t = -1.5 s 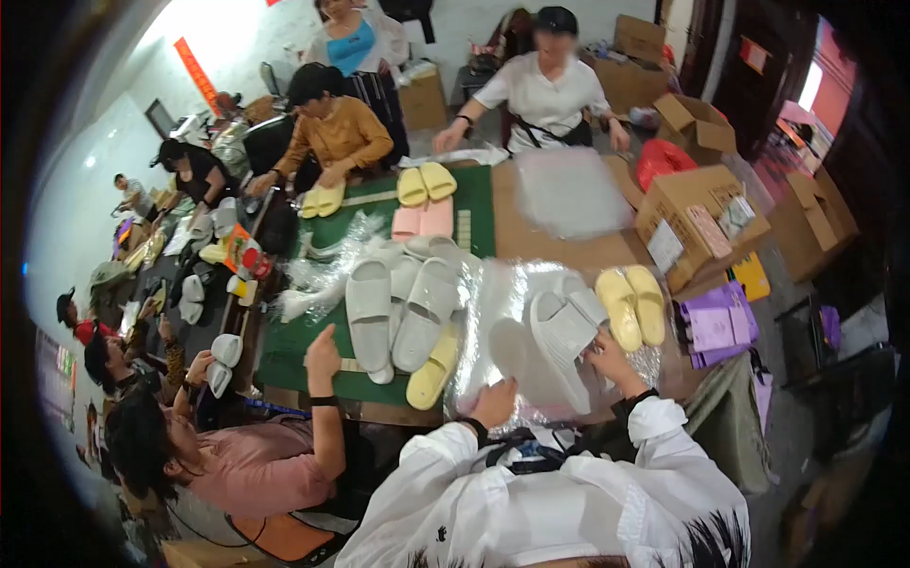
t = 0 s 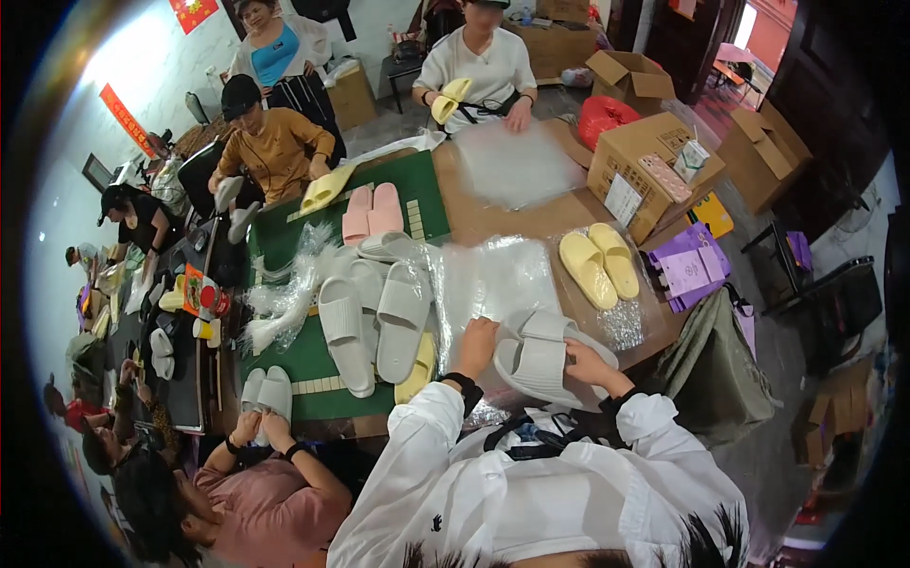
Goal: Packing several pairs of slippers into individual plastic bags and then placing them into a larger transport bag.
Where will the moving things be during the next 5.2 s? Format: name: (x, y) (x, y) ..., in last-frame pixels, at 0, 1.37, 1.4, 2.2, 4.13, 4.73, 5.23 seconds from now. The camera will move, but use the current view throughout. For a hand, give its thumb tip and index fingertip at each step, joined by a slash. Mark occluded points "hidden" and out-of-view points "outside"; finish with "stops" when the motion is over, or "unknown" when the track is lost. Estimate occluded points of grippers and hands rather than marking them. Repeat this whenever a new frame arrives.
pair of grey slippers: (547, 355) (548, 331) (548, 331) (543, 274) (607, 244) stops
clear plastic bag: (495, 312) (518, 313) (518, 312) (540, 269) (608, 251) (610, 258) (610, 258)
left hand: (494, 330)/(497, 324) (524, 327)/(526, 320) (524, 326)/(527, 320) (502, 351)/(483, 318) (382, 334)/(380, 335) (403, 310)/(380, 329) (406, 308)/(386, 304)
right hand: (563, 367)/(555, 354) (551, 358)/(553, 350) (550, 359)/(551, 350) (534, 312)/(543, 299) (610, 274)/(626, 265) (581, 327)/(575, 331) (570, 331)/(566, 333)

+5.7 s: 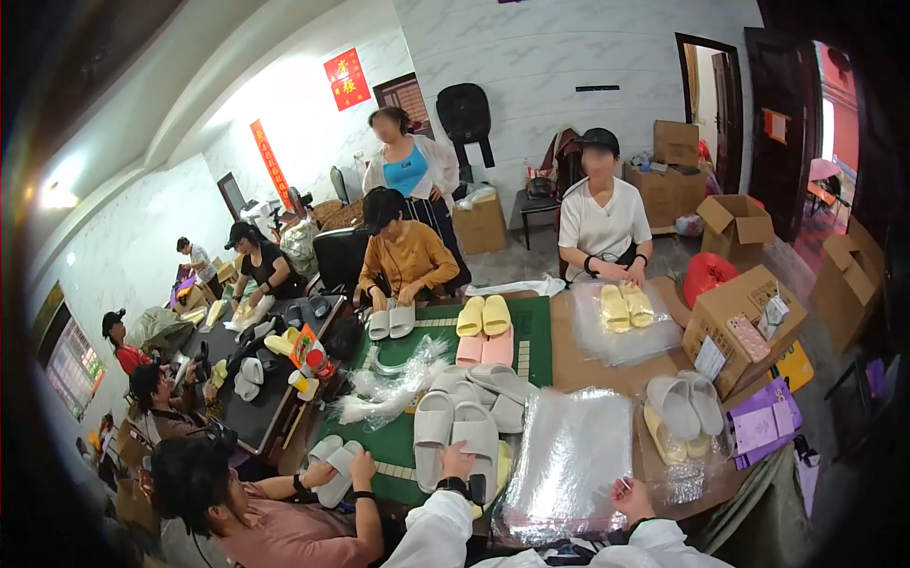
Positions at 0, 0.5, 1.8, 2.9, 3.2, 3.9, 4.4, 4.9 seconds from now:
pair of grey slippers: (455, 443) (519, 424) (584, 468) (613, 489) (617, 502) stops
left hand: (476, 458)/(465, 447) (516, 433)/(501, 425) (557, 535)/(551, 532) (558, 527)/(566, 518) (567, 512)/(568, 503) (557, 504)/(560, 499) (562, 492)/(562, 485) (565, 502)/(565, 492)
right hand: (629, 479)/(626, 480) (593, 470)/(594, 460) (624, 462)/(628, 450) (636, 495)/(632, 485) (639, 510)/(636, 500) stops

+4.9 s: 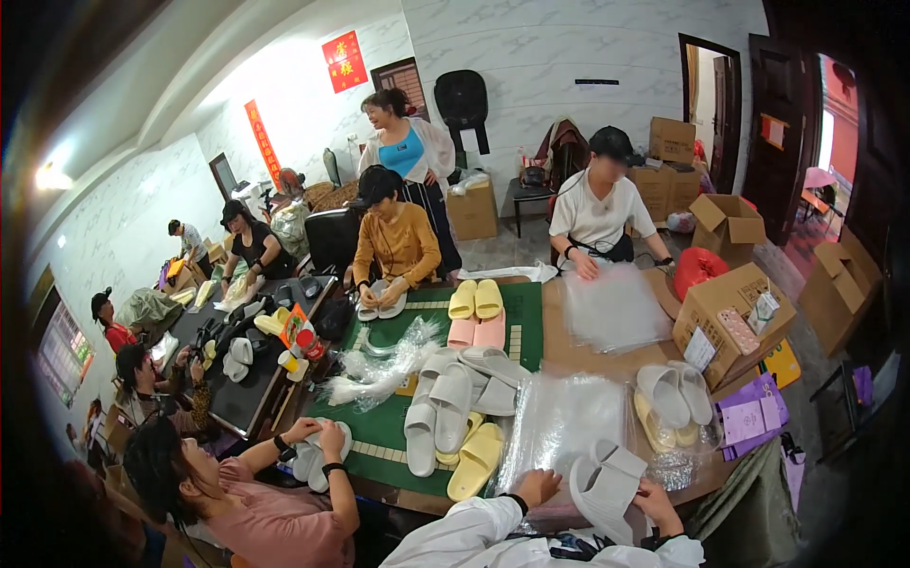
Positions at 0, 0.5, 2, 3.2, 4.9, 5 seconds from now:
pair of grey slippers: (607, 487) (607, 486) (602, 488) (615, 491) (612, 455) (612, 454)
clear plastic bag: (569, 437) (569, 437) (568, 432) (570, 437) (587, 441) (587, 440)
left hand: (557, 487)/(558, 476) (542, 500)/(549, 487) (564, 447)/(566, 444) (560, 474)/(560, 471) (577, 476)/(603, 453) (579, 478)/(605, 456)
right hand: (627, 498)/(625, 488) (627, 494)/(625, 484) (626, 493)/(620, 484) (636, 494)/(632, 485) (615, 473)/(621, 461) (615, 472)/(621, 457)

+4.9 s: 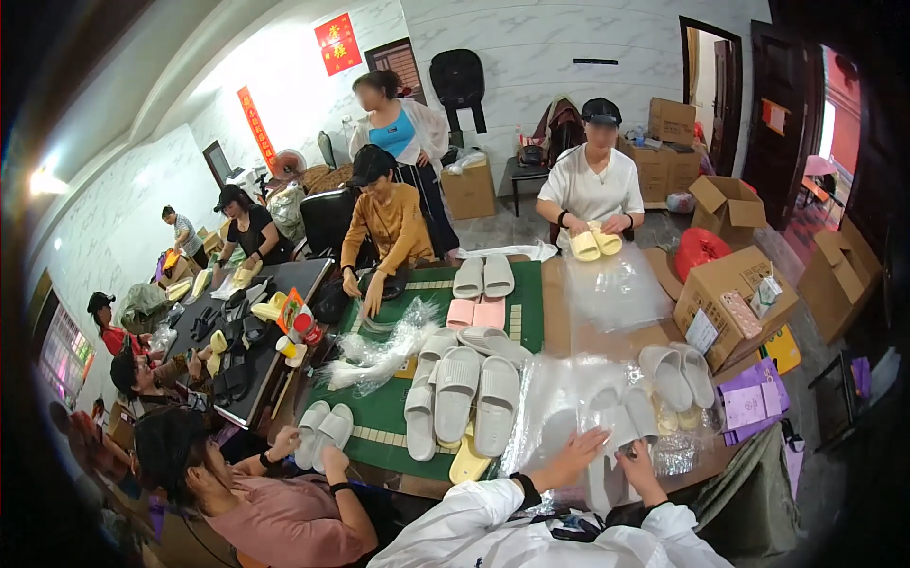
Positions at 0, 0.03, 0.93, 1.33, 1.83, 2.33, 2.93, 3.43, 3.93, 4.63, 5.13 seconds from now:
pair of grey slippers: (614, 437) (614, 437) (598, 415) (602, 421) (597, 414) (595, 412) (586, 418) (605, 426) (647, 343) (661, 353) (658, 352)
clear plastic bag: (590, 423) (590, 423) (592, 411) (596, 407) (597, 410) (591, 412) (587, 421) (599, 429) (637, 339) (663, 360) (659, 358)
left hand: (580, 459)/(605, 436) (581, 461)/(607, 439) (572, 441)/(575, 429) (579, 454)/(591, 441) (576, 448)/(582, 438) (576, 463)/(585, 461) (583, 446)/(596, 447) (593, 466)/(608, 452) (621, 475)/(639, 466) unknown
right hand: (618, 457)/(624, 444) (617, 455)/(624, 440) (606, 437)/(616, 418) (615, 438)/(627, 420) (600, 429)/(610, 413) (597, 413)/(612, 398) (598, 455)/(607, 406) (613, 449)/(602, 430) (675, 359)/(671, 349) (672, 378)/(671, 366) (667, 377)/(669, 362)

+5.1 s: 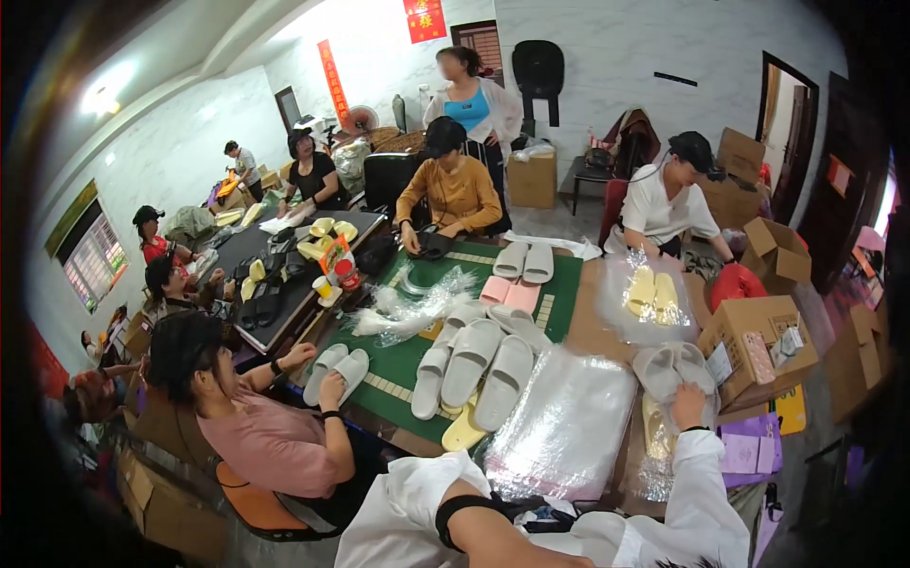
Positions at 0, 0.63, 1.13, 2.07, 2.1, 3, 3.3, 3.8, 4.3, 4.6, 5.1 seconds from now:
pair of grey slippers: (486, 372) (486, 372) (486, 372) (492, 372) (493, 373) (489, 367) (524, 368) (580, 436) (585, 438) (580, 434) (603, 454)
left hand: outside outside (503, 422)/(500, 407) (501, 408)/(506, 387) (501, 408)/(505, 386) (498, 385)/(494, 376) (531, 388)/(527, 383) (585, 456)/(587, 446) (523, 488)/(530, 472) (514, 496)/(516, 488) (519, 491)/(538, 475)
right hand: (675, 402)/(681, 388) (680, 414)/(683, 410) (589, 449)/(587, 436) (542, 486)/(552, 469) (544, 485)/(552, 468) (556, 497)/(563, 476) (556, 494)/(552, 484) (565, 501)/(565, 502) (565, 449)/(571, 437) (566, 443)/(576, 433) (600, 466)/(613, 455)

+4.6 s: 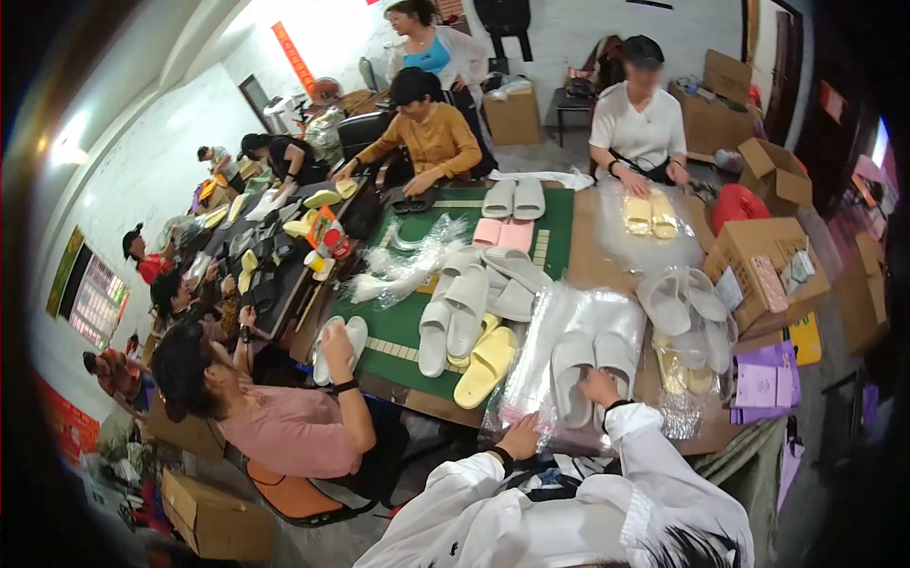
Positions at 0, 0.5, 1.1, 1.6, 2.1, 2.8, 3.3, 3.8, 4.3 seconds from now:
pair of grey slippers: (593, 373) (617, 391) (629, 426) (611, 416) (598, 413) (603, 403) (626, 408) (645, 439) (605, 416)
clear plastic bag: (569, 358) (569, 358) (569, 358) (581, 348) (586, 345) (583, 347) (583, 349) (580, 356) (580, 356)
left hand: (535, 444)/(536, 436) (539, 438)/(556, 420) (559, 428)/(571, 409) (557, 403)/(569, 394) (564, 384)/(580, 367) (567, 365)/(569, 362) (573, 368)/(573, 365) (559, 418)/(568, 399) (559, 403)/(576, 376)
right hand: (580, 384)/(590, 371) (617, 406)/(629, 393) (630, 449)/(639, 439) (622, 444)/(621, 435) (609, 433)/(606, 432) (609, 420)/(608, 417) (632, 420)/(633, 422) (662, 462)/(661, 462) (611, 432)/(611, 435)

